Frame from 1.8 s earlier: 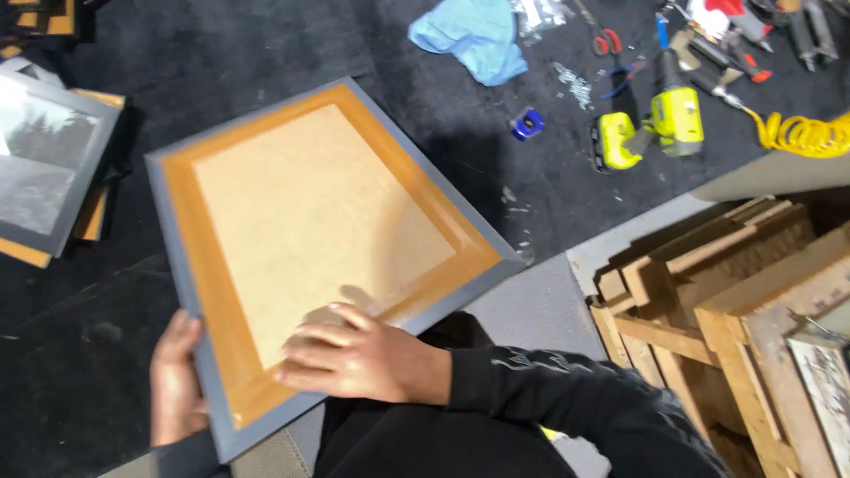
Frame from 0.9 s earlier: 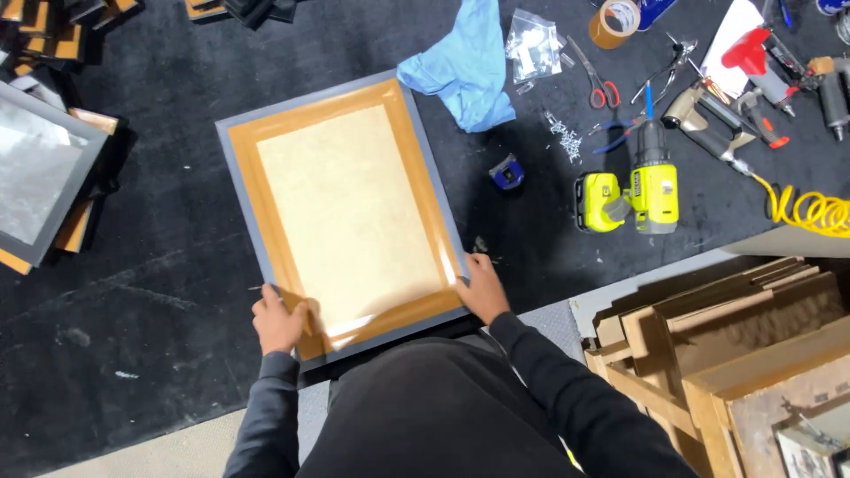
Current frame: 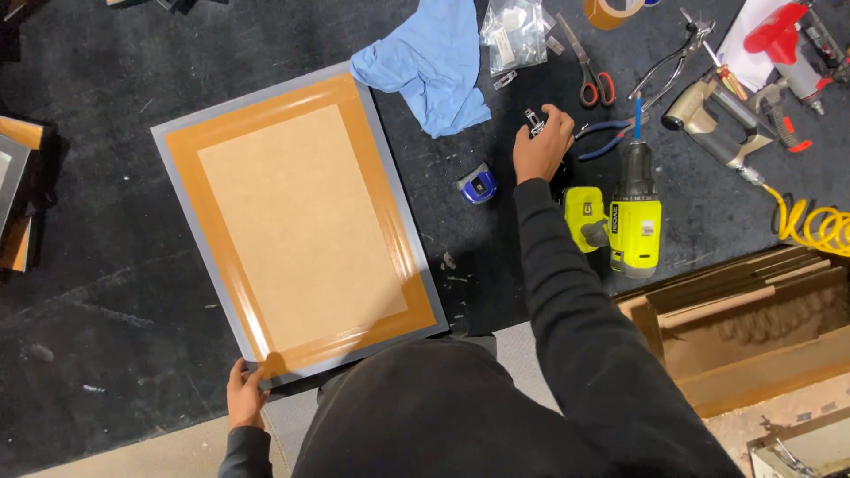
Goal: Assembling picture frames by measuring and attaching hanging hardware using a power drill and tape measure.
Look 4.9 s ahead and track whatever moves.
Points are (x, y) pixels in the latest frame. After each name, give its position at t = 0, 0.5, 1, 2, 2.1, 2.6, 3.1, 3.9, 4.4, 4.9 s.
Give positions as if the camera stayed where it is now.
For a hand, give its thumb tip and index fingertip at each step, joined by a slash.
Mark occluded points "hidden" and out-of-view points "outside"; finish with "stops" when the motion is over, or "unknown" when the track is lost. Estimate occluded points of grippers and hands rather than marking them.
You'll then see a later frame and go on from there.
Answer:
large gray picture frame with taped backing: (303, 223) (321, 212) (307, 265) stops
blue tape measure: (477, 185) (456, 210) (338, 385) (265, 390) (264, 391) (276, 382) (275, 386) (268, 389) (262, 398) (259, 398)
left hand: (258, 368)/(244, 358) (286, 360)/(261, 349) (359, 361)/(355, 324) (287, 366)/(290, 376) (289, 367)/(291, 376) (296, 363)/(296, 373) (292, 367)/(294, 376) (283, 372)/(288, 382) (278, 379)/(291, 383) (287, 371)/(292, 380)
right hand: (527, 128)/(541, 108) (443, 227)/(456, 193) (322, 421)/(332, 375) (329, 350)/(336, 346) (328, 352)/(336, 348) (369, 329)/(374, 325) (377, 323)/(380, 322) (384, 329)/(384, 326) (357, 343)/(360, 338) (313, 356)/(321, 354)

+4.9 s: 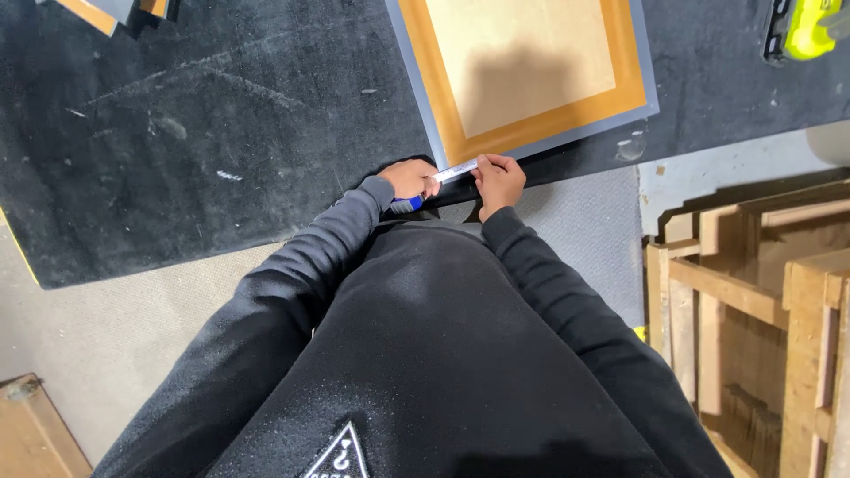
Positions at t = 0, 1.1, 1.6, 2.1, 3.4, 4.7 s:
blue tape measure: (408, 203) (414, 200) (412, 203) (417, 204) (453, 198) hidden
left hand: (434, 182)/(436, 194) (434, 190)/(435, 203) (435, 182)/(434, 195) (436, 184)/(436, 197) (478, 183)/(472, 199) outside
right hand: (478, 156)/(484, 158) (475, 196)/(478, 188) (625, 120)/(630, 111) (617, 111)/(623, 108) (655, 145)/(629, 138) outside

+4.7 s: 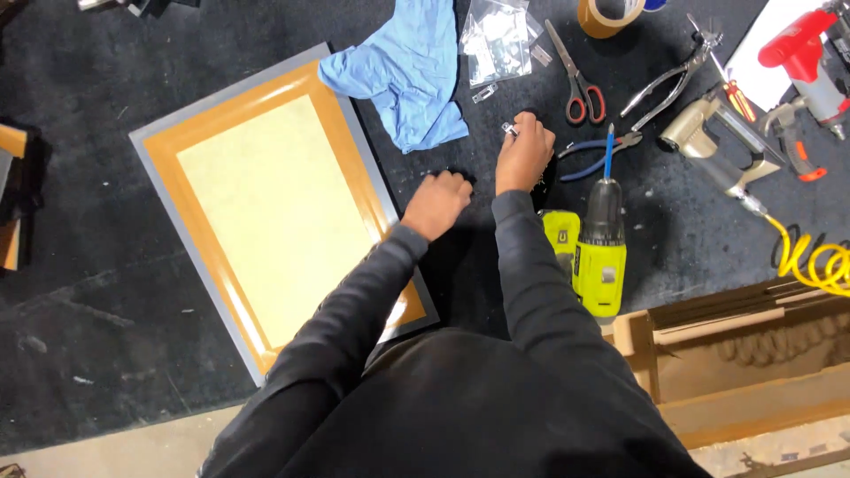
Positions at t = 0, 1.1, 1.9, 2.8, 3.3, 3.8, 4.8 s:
lime green cordless drill: (595, 270) (595, 270) (595, 270) (595, 270) (595, 270) (594, 268) (622, 263)
small metal hanger: (510, 129) (404, 323) (404, 321) (407, 318) (407, 321) hidden hidden
left hand: (468, 200)/(466, 192) (399, 329)/(391, 325) (403, 326)/(394, 322) (404, 327)/(396, 323) (404, 335)/(395, 322) (419, 291)/(423, 284) (494, 185)/(499, 174)
right hand: (510, 138)/(516, 123) (407, 326)/(401, 319) (408, 327)/(402, 322) (412, 323)/(408, 316) (416, 329)/(413, 315) (553, 294)/(593, 289) (596, 277)/(591, 273)

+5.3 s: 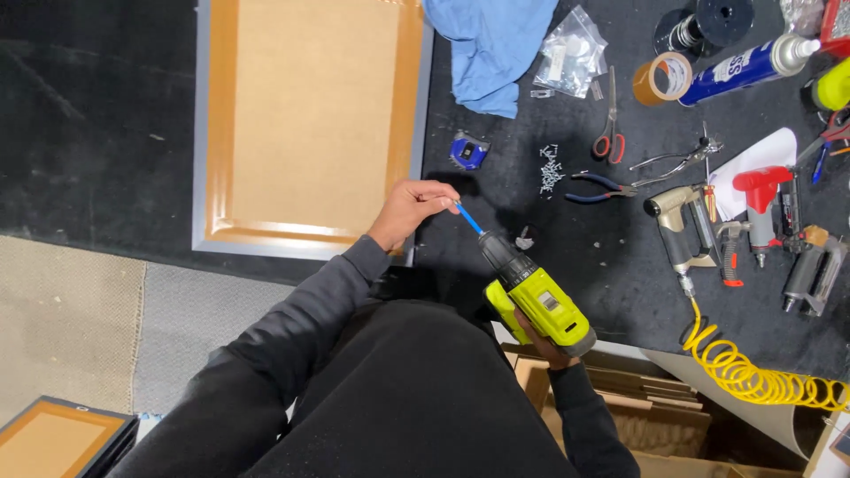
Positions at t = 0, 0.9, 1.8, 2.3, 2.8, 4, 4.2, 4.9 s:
lime green cordless drill: (542, 305) (400, 382) (380, 317) (375, 304) (369, 300) (364, 290) stops
small metal hanger: hidden (338, 276) (392, 255) stops
small silver screw: (457, 202) (348, 260) (379, 264) (376, 261) (376, 262) (355, 262) stops
left hand: (452, 200)/(459, 193) (348, 258)/(351, 249) (380, 248)/(405, 257) (383, 245)/(406, 254) (386, 246)/(406, 255) (376, 247)/(396, 219) stops
right hand: (534, 313)/(530, 293) (403, 367)/(413, 393) (394, 324)/(422, 320) (390, 314)/(420, 300) (386, 314)/(419, 300) (389, 315)/(408, 286) stops

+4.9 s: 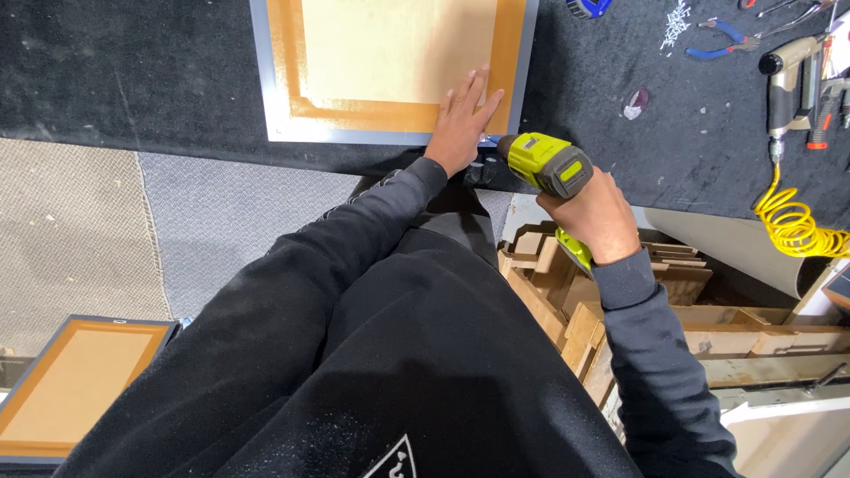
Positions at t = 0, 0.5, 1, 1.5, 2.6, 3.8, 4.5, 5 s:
lime green cordless drill: (547, 165) (546, 161) (546, 169) (728, 173) (738, 174) (604, 200) (548, 163) (541, 161)
small silver screw: hidden hidden hidden hidden (687, 54) (491, 114) (468, 139) (469, 137)
left hand: (468, 125)/(501, 90) (465, 125)/(501, 89) (463, 132)/(501, 97) (475, 100)/(501, 89) (682, 53)/(692, 51) (492, 113)/(501, 101) (459, 124)/(481, 132) (465, 127)/(481, 133)
right hand: (545, 199)/(553, 168) (547, 194)/(554, 166) (552, 202)/(562, 186) (678, 175)/(700, 161) (709, 164)/(725, 160) (581, 223)/(598, 201) (528, 190)/(555, 185) (520, 186)/(548, 175)

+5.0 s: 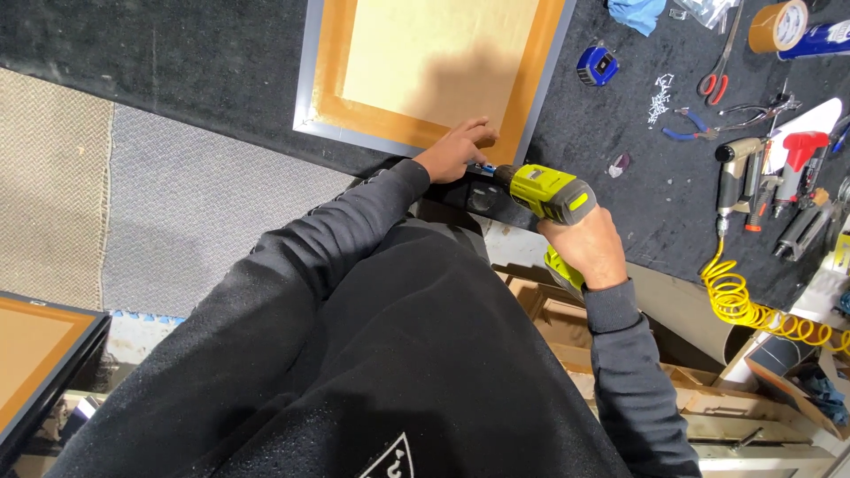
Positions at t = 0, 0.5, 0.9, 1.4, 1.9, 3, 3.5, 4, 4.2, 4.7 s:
lime green cordless drill: (550, 194) (537, 196) (536, 191) (532, 188) (527, 189) (684, 226) (691, 216) (697, 207) (712, 214) (712, 214)
small metal hanger: (677, 13) hidden hidden hidden hidden (681, 14) (691, 37) (454, 107) (371, 109) (338, 123)
left hand: (472, 157)/(485, 166) (470, 146)/(485, 144) (465, 148)/(486, 144) (465, 148)/(486, 144) (462, 150)/(486, 143) (651, 36)/(666, 19) (681, 38)/(677, 37) (445, 108)/(452, 99) (381, 115)/(381, 103) (339, 121)/(343, 115)
right hand: (530, 212)/(552, 208) (528, 222)/(552, 216) (524, 217)/(551, 209) (523, 216)/(547, 206) (532, 218)/(547, 206) (663, 205)/(663, 204) unknown

